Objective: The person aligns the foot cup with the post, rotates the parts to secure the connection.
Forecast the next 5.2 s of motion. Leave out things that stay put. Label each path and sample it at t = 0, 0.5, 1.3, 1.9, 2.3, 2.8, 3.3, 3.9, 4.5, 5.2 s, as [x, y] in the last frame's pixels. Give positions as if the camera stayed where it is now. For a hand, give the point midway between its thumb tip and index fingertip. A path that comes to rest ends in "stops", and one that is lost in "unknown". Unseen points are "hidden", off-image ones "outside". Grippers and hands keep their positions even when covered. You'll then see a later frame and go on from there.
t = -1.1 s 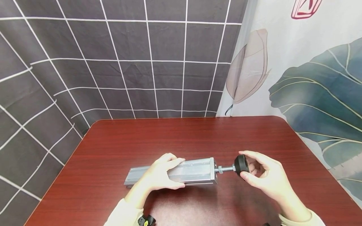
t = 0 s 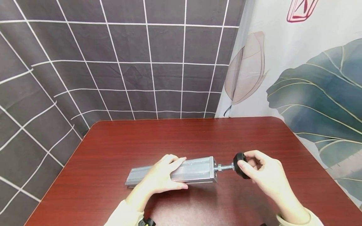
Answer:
right hand: [243, 160] [248, 160] [246, 178] [243, 175] [244, 172] [244, 170] [245, 167] [244, 177] [243, 177] [242, 169]

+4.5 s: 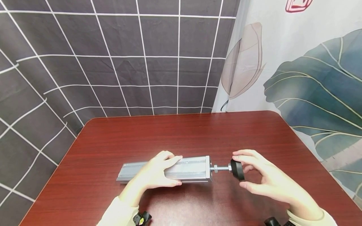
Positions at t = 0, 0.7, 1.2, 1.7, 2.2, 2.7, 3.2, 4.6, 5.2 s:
right hand: [240, 173] [239, 166] [240, 165] [242, 160] [240, 174] [239, 172] [238, 168] [239, 165] [243, 157]

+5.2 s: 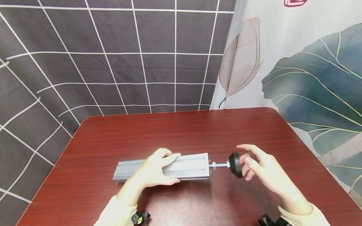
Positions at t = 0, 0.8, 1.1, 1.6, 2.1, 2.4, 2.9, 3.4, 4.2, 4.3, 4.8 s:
right hand: [242, 154] [238, 172] [238, 167] [238, 163] [238, 164] [239, 162] [239, 175] [236, 172] [236, 166] stops

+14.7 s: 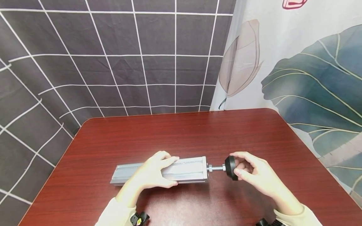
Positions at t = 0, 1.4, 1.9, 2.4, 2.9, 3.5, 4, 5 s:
right hand: [236, 164] [233, 168] [234, 168] [237, 172] [236, 173] [235, 169] [238, 168] [235, 174]

